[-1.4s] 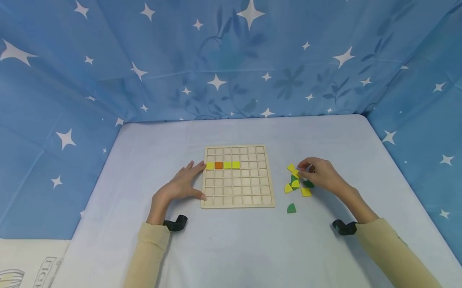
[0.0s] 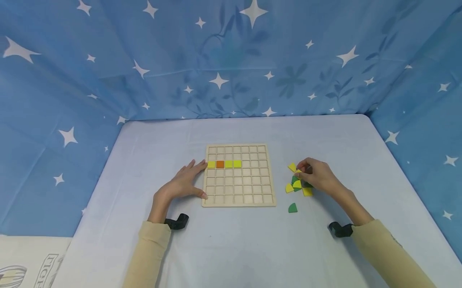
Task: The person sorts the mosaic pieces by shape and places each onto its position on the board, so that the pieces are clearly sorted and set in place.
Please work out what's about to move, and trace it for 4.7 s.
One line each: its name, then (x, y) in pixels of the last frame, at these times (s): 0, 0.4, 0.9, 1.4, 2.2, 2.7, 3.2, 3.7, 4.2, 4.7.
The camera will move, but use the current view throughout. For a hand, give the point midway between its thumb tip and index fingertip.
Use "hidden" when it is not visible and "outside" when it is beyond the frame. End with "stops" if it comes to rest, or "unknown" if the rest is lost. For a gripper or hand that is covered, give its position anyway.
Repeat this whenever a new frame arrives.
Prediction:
yellow square tile: (297, 172) (297, 173) (284, 166) (269, 161) (252, 160) (245, 162) stops
right hand: (301, 173) (301, 170) (289, 165) (274, 161) (256, 161) (250, 163) (249, 163) (250, 165) (261, 160) (284, 169)

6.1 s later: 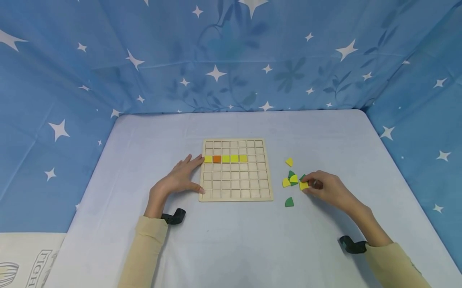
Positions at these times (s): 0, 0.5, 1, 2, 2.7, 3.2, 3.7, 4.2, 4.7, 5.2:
yellow square tile: (304, 186) (304, 188) (304, 187) (293, 170) (272, 158) (259, 156) (253, 157) stops
right hand: (309, 189) (309, 190) (308, 187) (297, 171) (277, 159) (264, 156) (257, 157) (256, 159) (260, 158) (274, 165)

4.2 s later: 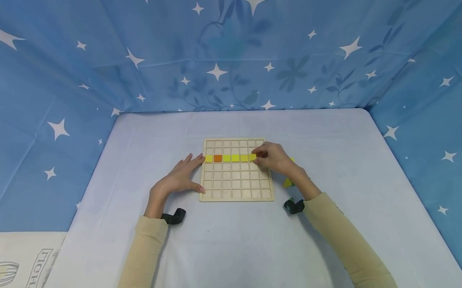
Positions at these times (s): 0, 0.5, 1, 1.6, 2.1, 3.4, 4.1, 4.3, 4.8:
yellow quarter-circle tile: (287, 183) (287, 183) (287, 183) (287, 183) (287, 182) (264, 166) (234, 165) (224, 164) (211, 164)
right hand: (257, 158) (261, 158) (276, 165) (291, 178) (292, 184) (268, 168) (235, 164) (225, 161) (213, 161)

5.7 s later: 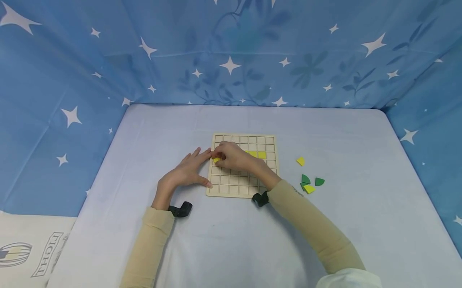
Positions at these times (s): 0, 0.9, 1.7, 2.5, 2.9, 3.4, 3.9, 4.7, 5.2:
yellow quarter-circle tile: (309, 189) (309, 189) (309, 189) (309, 189) (309, 189) (310, 187) (312, 187) (288, 168) (263, 160)
right hand: (217, 161) (226, 160) (256, 163) (290, 170) (306, 180) (314, 190) (313, 191) (288, 171) (265, 161)

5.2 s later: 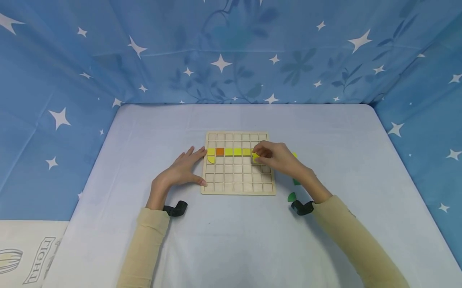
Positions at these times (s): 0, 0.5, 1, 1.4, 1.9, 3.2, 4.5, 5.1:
yellow quarter-circle tile: (256, 157) (236, 155) (221, 157) stops
right hand: (258, 157) (239, 153) (222, 154) (220, 156) (220, 160) (249, 154) (297, 152) (299, 157)

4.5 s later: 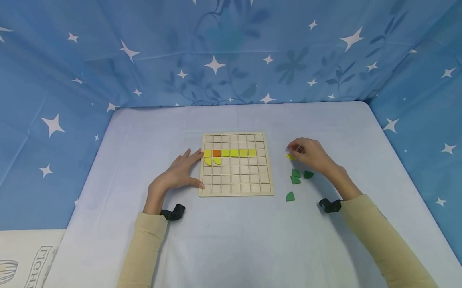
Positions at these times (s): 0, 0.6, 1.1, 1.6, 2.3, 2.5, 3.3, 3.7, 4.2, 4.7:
yellow quarter-circle tile: (290, 157) (291, 154) (290, 154) (289, 153) (283, 150) (278, 148) (250, 149) (238, 155) (227, 158) (226, 160)
right hand: (293, 151) (295, 156) (294, 156) (292, 155) (285, 151) (279, 150) (253, 151) (240, 154) (228, 156) (226, 159)

